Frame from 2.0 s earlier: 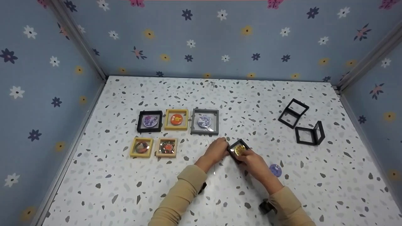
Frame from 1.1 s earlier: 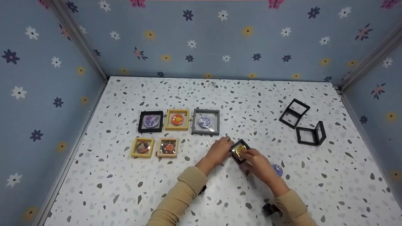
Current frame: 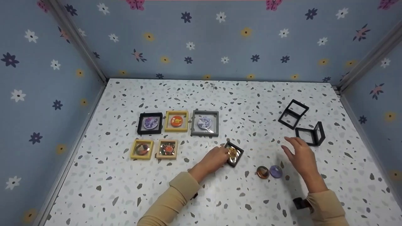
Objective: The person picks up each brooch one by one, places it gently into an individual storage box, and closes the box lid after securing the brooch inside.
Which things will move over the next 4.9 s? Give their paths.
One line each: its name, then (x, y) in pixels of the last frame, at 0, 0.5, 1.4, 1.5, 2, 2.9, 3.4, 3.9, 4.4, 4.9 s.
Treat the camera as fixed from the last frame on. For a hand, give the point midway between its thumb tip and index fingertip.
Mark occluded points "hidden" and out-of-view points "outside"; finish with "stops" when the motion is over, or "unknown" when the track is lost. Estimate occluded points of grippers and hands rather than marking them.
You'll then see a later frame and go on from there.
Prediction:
black display box with yellow brooch: (232, 154) (221, 154) (206, 152) (204, 152) (198, 151) (192, 150) stops
black hinged display box: (310, 135) (310, 135) (311, 136) (310, 135) (309, 136) (294, 142) (283, 144) (274, 145) (263, 148) (254, 153)
left hand: (223, 157) (214, 156) (201, 152) (200, 152) (194, 152) (190, 150) (191, 151) (200, 153) (204, 154) (205, 153)
right hand: (279, 139) (308, 130) (323, 129) (322, 129) (317, 133) (301, 136) (290, 138) (280, 139) (269, 141) (259, 143)

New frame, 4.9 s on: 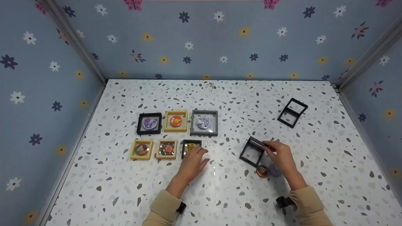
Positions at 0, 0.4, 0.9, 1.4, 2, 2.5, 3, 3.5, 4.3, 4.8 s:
black hinged display box: (253, 152) (250, 154) (250, 154) (250, 154) (250, 154) (247, 156) (238, 155) (231, 156) stops
round purple brooch: (274, 170) (274, 170) (274, 170) (274, 170) (275, 170) (275, 170) (274, 169) (266, 166) (241, 159) (232, 156)
left hand: (204, 152) (206, 150) (223, 143) (238, 138) (246, 140) (241, 142) (230, 143) (222, 146) stops
right hand: (258, 142) (255, 143) (265, 153) (269, 165) (267, 166) (268, 167) (268, 166) (259, 161) (233, 155) (226, 153)

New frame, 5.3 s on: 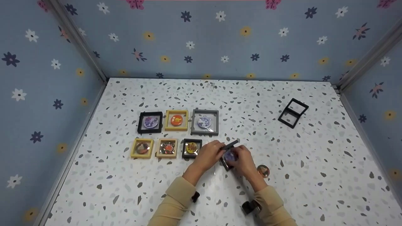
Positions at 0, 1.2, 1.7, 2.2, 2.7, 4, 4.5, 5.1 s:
black hinged display box: (231, 155) (230, 155) (230, 156) (231, 156) (231, 156) (230, 156) (225, 155) (218, 151)
round purple brooch: (231, 156) (231, 157) (231, 157) (231, 157) (231, 157) (231, 157) (225, 155) (218, 151)
left hand: (220, 146) (221, 146) (221, 145) (226, 150) (229, 159) (228, 163) (217, 161) (209, 155)
right hand: (224, 152) (235, 156) (234, 157) (234, 157) (235, 158) (234, 158) (241, 153) (264, 137)

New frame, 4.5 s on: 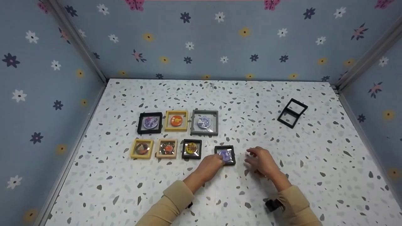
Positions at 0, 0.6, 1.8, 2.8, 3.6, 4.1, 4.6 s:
black hinged display box: (225, 155) (218, 152) (214, 150) stops
round purple brooch: (225, 155) (218, 151) (214, 150) stops
left hand: (217, 161) (209, 156) (208, 153) (242, 165) (263, 175) (260, 175) (255, 179)
right hand: (241, 153) (263, 137) (298, 108) stops

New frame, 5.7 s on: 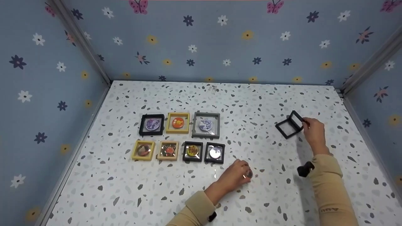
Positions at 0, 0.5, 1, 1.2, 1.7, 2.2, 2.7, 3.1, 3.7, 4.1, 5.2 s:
black hinged display box: (290, 125) (283, 132) (274, 141) (271, 144) (263, 151) (255, 158) (251, 162) stops
round brown-orange brooch: (247, 173) (242, 170) (240, 168) (238, 168) (237, 167) (240, 166) (245, 166) stops
left hand: (245, 174) (241, 169) (237, 166) (236, 166) (235, 165) (238, 165) (244, 165) (246, 163) (244, 163) (244, 162) (233, 162)
right hand: (298, 117) (290, 125) (281, 134) (278, 137) (269, 145) (261, 151) (256, 156) stops

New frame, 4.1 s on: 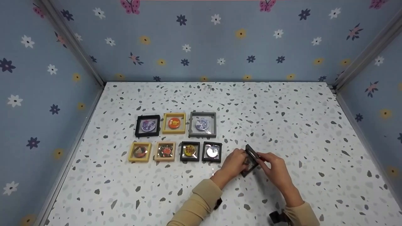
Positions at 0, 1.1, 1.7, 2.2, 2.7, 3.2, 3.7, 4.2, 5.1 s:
round brown-orange brooch: (246, 163) (244, 163) (244, 163) (244, 163) (244, 163) (245, 162) (244, 161) (247, 154) hidden
left hand: (242, 160) (230, 161) (230, 161) (229, 160) (228, 160) (228, 161) (228, 162) (232, 153) unknown
right hand: (252, 154) (252, 154) (244, 160) (239, 165) (237, 170) (237, 170) (238, 168) (243, 159) unknown

